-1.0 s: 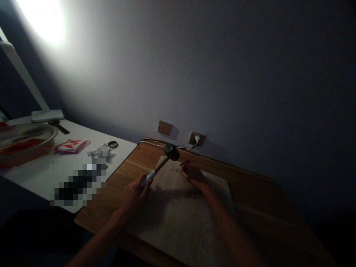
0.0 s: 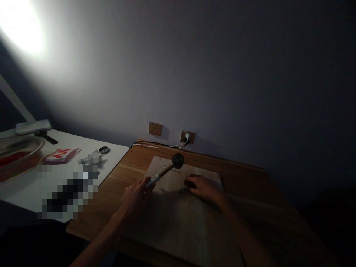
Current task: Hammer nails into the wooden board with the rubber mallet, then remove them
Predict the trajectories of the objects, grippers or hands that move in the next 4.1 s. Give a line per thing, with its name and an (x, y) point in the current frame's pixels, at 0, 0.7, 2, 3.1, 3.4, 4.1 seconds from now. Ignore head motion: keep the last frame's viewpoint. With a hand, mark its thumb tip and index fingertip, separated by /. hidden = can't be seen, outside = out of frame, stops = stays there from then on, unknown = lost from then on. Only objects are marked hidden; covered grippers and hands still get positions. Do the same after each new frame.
rubber mallet: (166, 171) (157, 171) (171, 170) (162, 171) (165, 172) (174, 173)
small metal nail: (186, 186) (179, 169) hidden hidden hidden hidden
small metal nail: hidden hidden (188, 181) (184, 170) (185, 172) hidden
left hand: (152, 184)/(152, 183) (143, 186)/(144, 185) (158, 182)/(157, 180) (149, 185)/(149, 184) (152, 184)/(152, 185) (162, 183)/(161, 183)
right hand: (191, 190)/(184, 188) (184, 173)/(176, 165) (191, 186)/(184, 182) (187, 174)/(181, 169) (187, 173)/(181, 167) (193, 185)/(187, 181)

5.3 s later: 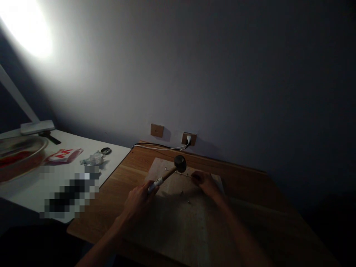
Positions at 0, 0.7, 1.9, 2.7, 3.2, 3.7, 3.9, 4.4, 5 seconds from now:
rubber mallet: (168, 175) (183, 178) (173, 173) (173, 174) (173, 176) (183, 175) (189, 179) (176, 168) (181, 175)
small metal nail: hidden hidden (196, 183) (202, 175) (199, 177) stops
small metal nail: hidden hidden hidden hidden hidden hidden hidden (181, 192) (208, 179)
left hand: (155, 187)/(155, 187) (170, 187)/(167, 188) (161, 185)/(160, 186) (161, 186)/(161, 186) (161, 187)/(160, 188) (171, 185)/(169, 186) (177, 187)/(174, 188) (168, 180)/(167, 181) (170, 185)/(169, 185)
right hand: (193, 178)/(190, 178) (202, 181)/(201, 172) (201, 186)/(193, 184) (203, 179)/(199, 177) (202, 180)/(198, 178) (201, 180)/(198, 171) (206, 182)/(206, 170) (182, 198)/(179, 199) (208, 180)/(205, 180)

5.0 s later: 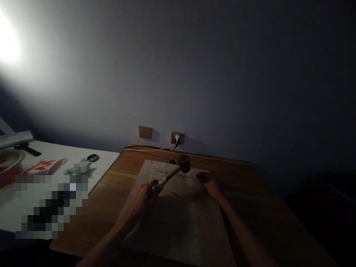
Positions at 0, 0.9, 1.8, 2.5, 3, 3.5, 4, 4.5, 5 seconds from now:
rubber mallet: (171, 175) (187, 177) (182, 207) stops
wooden board: (173, 207) (173, 207) (176, 205) (244, 207) (206, 203) (176, 207) stops
left hand: (160, 186)/(159, 187) (174, 188)/(174, 186) (135, 207)/(140, 196) (216, 225)/(222, 209) (168, 216)/(174, 203) (156, 176)/(160, 171) (162, 165)/(164, 165) (166, 170)/(164, 170) (163, 155)/(164, 159)
right hand: (198, 177)/(195, 177) (209, 184)/(211, 177) (215, 224)/(213, 215) (293, 219)/(294, 218) (258, 219)/(257, 213) (202, 178)/(203, 179) (205, 161)/(203, 168) (196, 161)/(196, 166) (186, 174)/(189, 175)

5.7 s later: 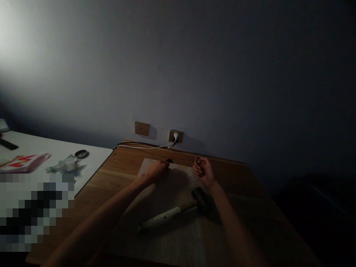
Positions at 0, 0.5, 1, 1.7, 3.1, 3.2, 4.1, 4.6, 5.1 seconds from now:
rubber mallet: (180, 210) (180, 210) (180, 210) (180, 210) (180, 210) (180, 210) (180, 210) (180, 210) (191, 211)
wooden board: (172, 207) (172, 207) (172, 207) (172, 207) (175, 204) (174, 206) (135, 198) (184, 211) (181, 211)
left hand: (168, 171)/(167, 172) (169, 160)/(165, 165) (157, 158)/(158, 163) (162, 171)/(162, 169) (149, 197)/(151, 192) (135, 205)/(139, 199) (82, 206)/(87, 196) (146, 235)/(146, 215) (169, 222)/(174, 214)
right hand: (196, 157)/(194, 164) (178, 170)/(180, 170) (170, 172)/(173, 175) (155, 170)/(150, 173) (223, 217)/(222, 210) (221, 223)/(220, 214) (174, 214)/(172, 202) (225, 214)/(223, 207) (228, 211)/(225, 203)

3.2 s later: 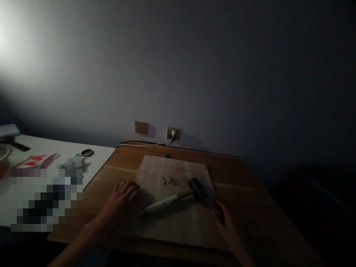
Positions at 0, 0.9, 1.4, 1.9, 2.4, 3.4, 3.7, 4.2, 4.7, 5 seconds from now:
rubber mallet: (178, 197) (178, 197) (178, 197) (188, 198) (172, 170) (151, 168) (163, 174) (157, 172) (140, 170) (138, 171)
wooden board: (173, 196) (137, 189) (182, 198) (178, 198) stops
left hand: (138, 194)/(141, 190) (92, 195)/(95, 187) (148, 218)/(147, 202) (168, 208)/(173, 202) (156, 193)/(157, 191) (143, 186)/(140, 190) (151, 189)/(150, 190) (148, 187)/(146, 190) (132, 188)/(129, 194) (129, 190)/(127, 195)
right hand: (215, 208)/(215, 201) (172, 201)/(171, 191) (219, 200)/(217, 195) (221, 197)/(219, 192) (209, 178)/(208, 175) unknown

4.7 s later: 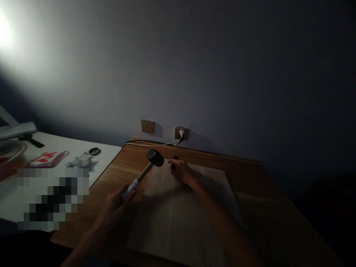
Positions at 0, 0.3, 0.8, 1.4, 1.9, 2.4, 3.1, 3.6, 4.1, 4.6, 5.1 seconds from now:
rubber mallet: (144, 173) (144, 174) (145, 175) (156, 172) (153, 170) (151, 169) (154, 171) (153, 170) (156, 172) (164, 174) (154, 164)
left hand: (136, 193)/(132, 198) (132, 194)/(131, 199) (133, 195)/(132, 199) (143, 188)/(142, 190) (143, 189)/(143, 189) (141, 189)/(142, 190) (143, 189)/(144, 190) (142, 189)/(143, 189) (144, 190)/(145, 190) (151, 189)/(152, 187) (148, 184)/(148, 184)
right hand: (173, 170)/(166, 164) (170, 168)/(163, 162) (169, 169)/(165, 163) (169, 170)/(169, 158) (187, 185)/(178, 179) (183, 176)/(177, 170) (174, 168)/(170, 165) (175, 169)/(170, 165) (175, 169)/(171, 167) (184, 172)/(180, 161) (182, 181)/(176, 174)

